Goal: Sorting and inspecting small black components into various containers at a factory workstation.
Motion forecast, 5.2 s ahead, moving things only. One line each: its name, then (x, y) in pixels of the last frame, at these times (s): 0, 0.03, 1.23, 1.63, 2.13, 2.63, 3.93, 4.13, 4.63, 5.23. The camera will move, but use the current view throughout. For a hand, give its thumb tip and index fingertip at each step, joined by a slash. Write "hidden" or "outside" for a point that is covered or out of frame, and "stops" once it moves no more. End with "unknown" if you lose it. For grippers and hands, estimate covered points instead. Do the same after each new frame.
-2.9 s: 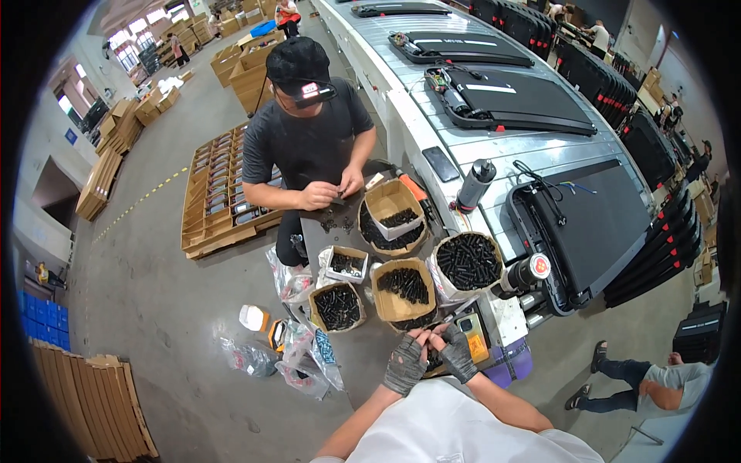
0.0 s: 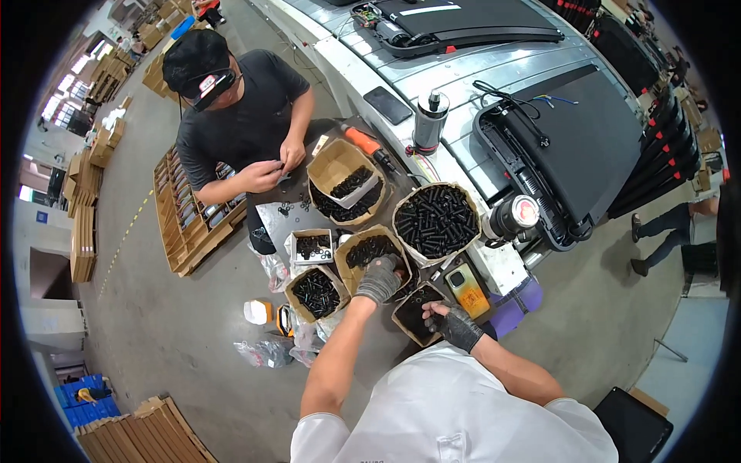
small bunch of black bolts: hidden hidden hidden (355, 319) (395, 326) (407, 324) (398, 327) (404, 329) (417, 326) (418, 320)
left hand: (397, 272)/(400, 263) (397, 271)/(399, 262) (330, 296)/(326, 290) (348, 318)/(344, 313) (396, 322)/(392, 316) (409, 325)/(407, 318) (394, 328)/(395, 318) (398, 332)/(399, 321) (412, 328)/(412, 318) (409, 321)/(414, 319)
right hand: (435, 305)/(426, 308) (435, 305)/(426, 308) (439, 309)/(428, 309) (411, 318)/(404, 319) (419, 320)/(412, 321) (426, 319)/(418, 312) (439, 309)/(422, 310) (438, 315)/(420, 311) (432, 331)/(419, 319) (429, 326)/(422, 316)

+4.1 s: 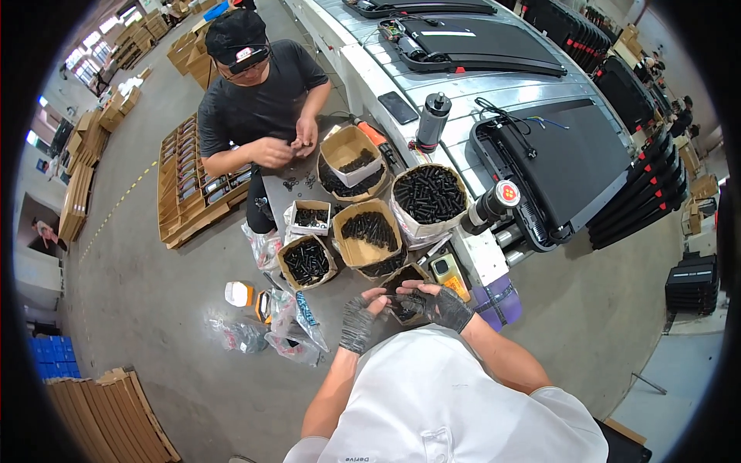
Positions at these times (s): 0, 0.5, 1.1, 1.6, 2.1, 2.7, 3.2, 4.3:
small bunch of black bolts: (388, 297) (401, 297) (402, 295) (406, 294) (405, 294) (404, 297) (404, 293) (384, 293)
left hand: (383, 298)/(385, 291) (396, 297)/(396, 290) (393, 295)/(398, 296) (397, 292)/(399, 290) (398, 294)/(402, 295) (399, 293)/(406, 298) (401, 291)/(407, 289) (382, 294)/(382, 286)
right hand: (422, 287)/(405, 284) (415, 302)/(403, 292) (412, 299)/(406, 291) (417, 292)/(410, 287) (414, 290)/(413, 286) (408, 297)/(408, 291) (407, 294)/(405, 287) (422, 295)/(406, 287)

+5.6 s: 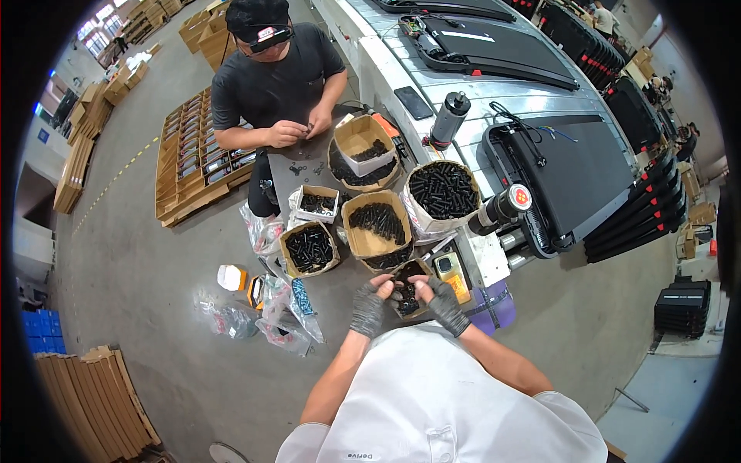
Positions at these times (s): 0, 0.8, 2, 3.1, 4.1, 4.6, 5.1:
small bunch of black bolts: (396, 285) (371, 304) (395, 277) (393, 273) (389, 235) hidden hidden
left hand: (390, 284)/(390, 277) (366, 302)/(367, 297) (390, 278)/(392, 274) (392, 276)/(391, 262) (343, 299)/(343, 291) (323, 277)/(319, 270) (332, 254)/(327, 247)
right hand: (414, 289)/(411, 283) (396, 293)/(393, 286) (404, 282)/(402, 276) (397, 273)/(394, 266) (395, 238)/(391, 235) (395, 227)/(392, 221) (412, 303)/(412, 298)

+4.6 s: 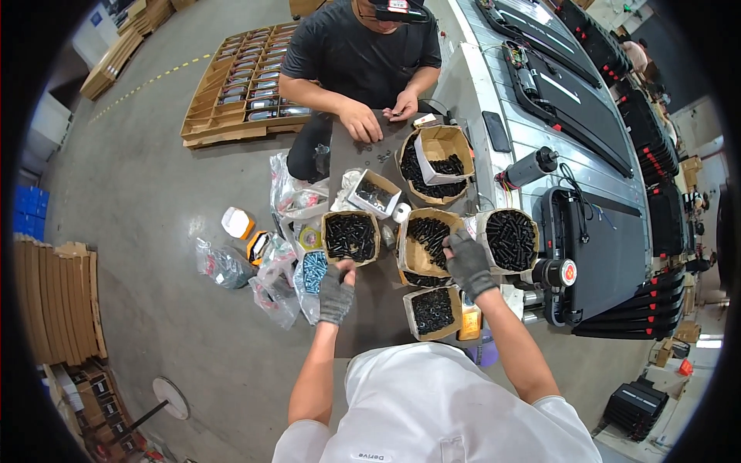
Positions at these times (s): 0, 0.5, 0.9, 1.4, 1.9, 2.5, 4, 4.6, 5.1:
small bunch of black bolts: hidden hidden (340, 240) (386, 326) (400, 322) (408, 319) (418, 314) (424, 313) (426, 316)
left hand: (354, 273)/(351, 264) (364, 248)/(360, 240) (342, 247)/(339, 239) (384, 322)/(383, 317) (401, 318)/(400, 315) (409, 315)/(408, 313) (415, 314)/(414, 310) (418, 313)/(417, 309) (421, 313)/(423, 313)
right hand: (448, 252)/(448, 246) (435, 329)/(437, 324) (440, 323)/(440, 316) (415, 317)/(412, 305) (435, 310)/(428, 301) (445, 323)/(437, 305) (446, 313)/(435, 306) (446, 313)/(436, 308) (438, 316)/(431, 311)

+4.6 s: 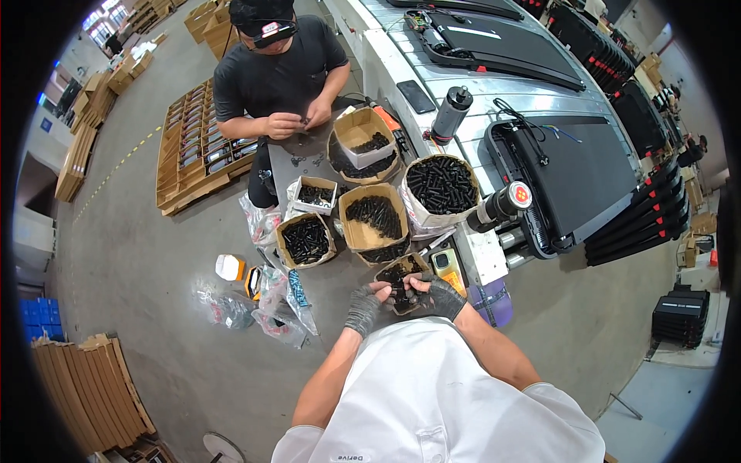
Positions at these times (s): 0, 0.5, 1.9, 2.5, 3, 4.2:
right hand: (414, 280)/(406, 279) (407, 285)/(400, 283) (401, 287)/(400, 286) (406, 281)/(401, 287) (422, 277)/(408, 272) (410, 283)/(404, 277)

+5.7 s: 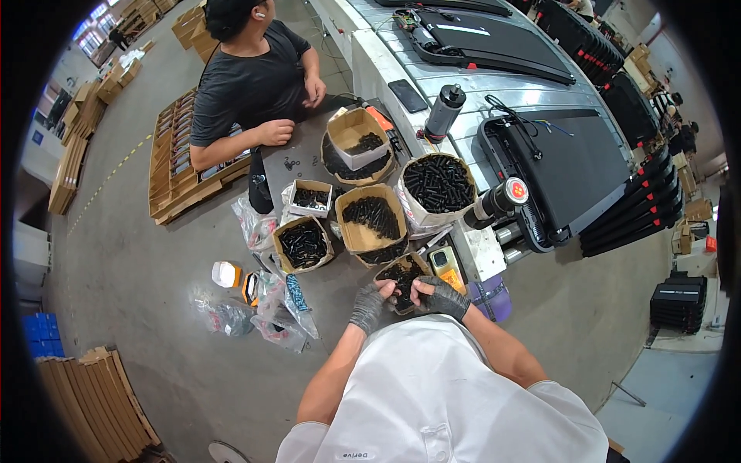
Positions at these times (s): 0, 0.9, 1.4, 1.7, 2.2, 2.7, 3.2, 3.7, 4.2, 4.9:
small bunch of black bolts: (398, 288) (403, 288) (405, 286) (403, 285) (398, 283) (399, 285) (398, 281) (397, 283) (396, 278) (374, 219)
left hand: (392, 283)/(396, 283) (397, 283)/(403, 286) (400, 285)/(403, 283) (397, 283)/(401, 283) (390, 280)/(397, 279) (393, 281)/(396, 278) (393, 280)/(396, 277) (391, 281)/(394, 277) (391, 277)/(391, 273) (360, 285)/(366, 279)
right hand: (416, 280)/(416, 295) (411, 286)/(413, 296) (413, 283)/(417, 294) (409, 282)/(413, 293) (421, 285)/(409, 284) (409, 285)/(408, 289) (403, 286)/(408, 287) (404, 287)/(407, 284) (402, 281)/(406, 274) (374, 224)/(378, 221)

